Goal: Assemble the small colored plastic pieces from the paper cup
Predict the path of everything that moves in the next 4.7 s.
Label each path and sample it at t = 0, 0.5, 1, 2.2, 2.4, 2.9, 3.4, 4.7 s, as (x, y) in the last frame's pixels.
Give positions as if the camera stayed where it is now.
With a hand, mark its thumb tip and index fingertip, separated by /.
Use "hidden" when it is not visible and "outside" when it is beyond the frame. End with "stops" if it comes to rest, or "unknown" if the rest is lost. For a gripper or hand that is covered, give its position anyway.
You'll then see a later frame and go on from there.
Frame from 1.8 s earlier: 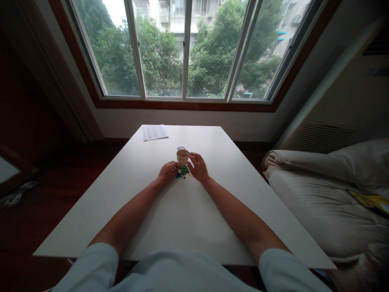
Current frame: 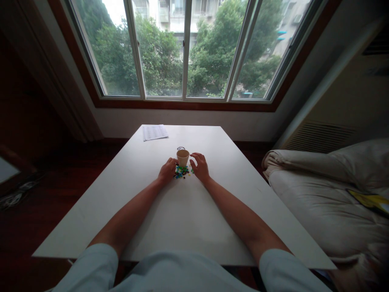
left hand: (175, 165)/(178, 164) (176, 166)/(178, 168) (175, 164)/(178, 165) (177, 165)/(181, 156) stops

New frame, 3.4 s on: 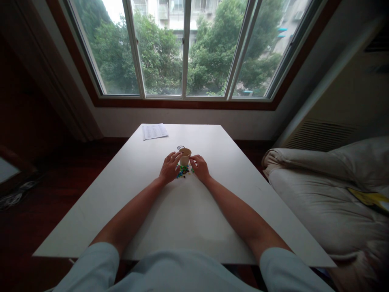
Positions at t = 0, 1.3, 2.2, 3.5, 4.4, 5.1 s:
left hand: (178, 166)/(183, 154) (178, 166)/(181, 155) (176, 166)/(181, 155) (179, 169)/(178, 168) stops

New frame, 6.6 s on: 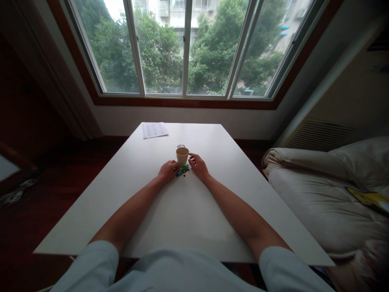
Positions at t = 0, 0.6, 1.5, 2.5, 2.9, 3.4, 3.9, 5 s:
left hand: (178, 168)/(180, 169) (179, 168)/(180, 169) (171, 165)/(175, 166) (169, 164)/(170, 164) (171, 171)/(169, 167) (173, 171)/(175, 169) (172, 166)/(173, 164) (177, 164)/(178, 160)
right hand: (190, 160)/(188, 155) (190, 160)/(189, 154) (190, 160)/(189, 154) (192, 159)/(193, 165) (193, 160)/(194, 165) (196, 164)/(194, 162) (192, 164)/(191, 163) (190, 165)/(189, 164)

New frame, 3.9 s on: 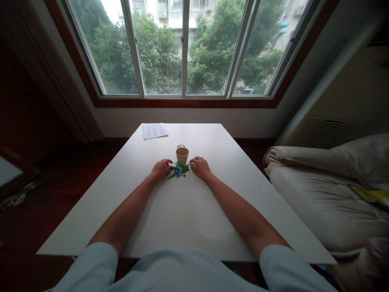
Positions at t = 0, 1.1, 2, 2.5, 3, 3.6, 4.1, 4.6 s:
left hand: (171, 167)/(172, 164) (176, 164)/(177, 160) (176, 168)/(176, 165) (179, 177)/(179, 170) (178, 172)/(179, 171) (177, 171)/(179, 171) stops

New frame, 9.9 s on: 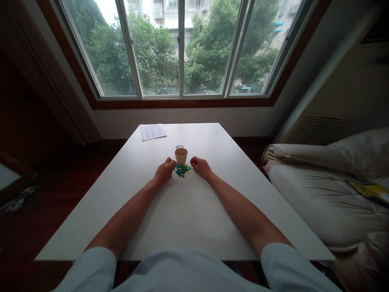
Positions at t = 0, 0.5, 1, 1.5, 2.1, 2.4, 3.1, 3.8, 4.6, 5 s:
left hand: (174, 166)/(177, 167) (175, 165)/(176, 166) (176, 164)/(179, 163) (175, 156)/(178, 155) (179, 162)/(183, 154) (178, 163)/(182, 154) (178, 171)/(180, 168) (179, 172)/(181, 170) (178, 170)/(181, 170) (178, 170)/(178, 171)
right hand: (193, 164)/(191, 164) (193, 164)/(191, 164) (193, 164)/(191, 164) (193, 163)/(192, 163) (195, 162)/(191, 162) (194, 159)/(190, 159) (186, 164)/(179, 157) (189, 160)/(187, 153) (191, 165)/(191, 166) (192, 166)/(191, 166)

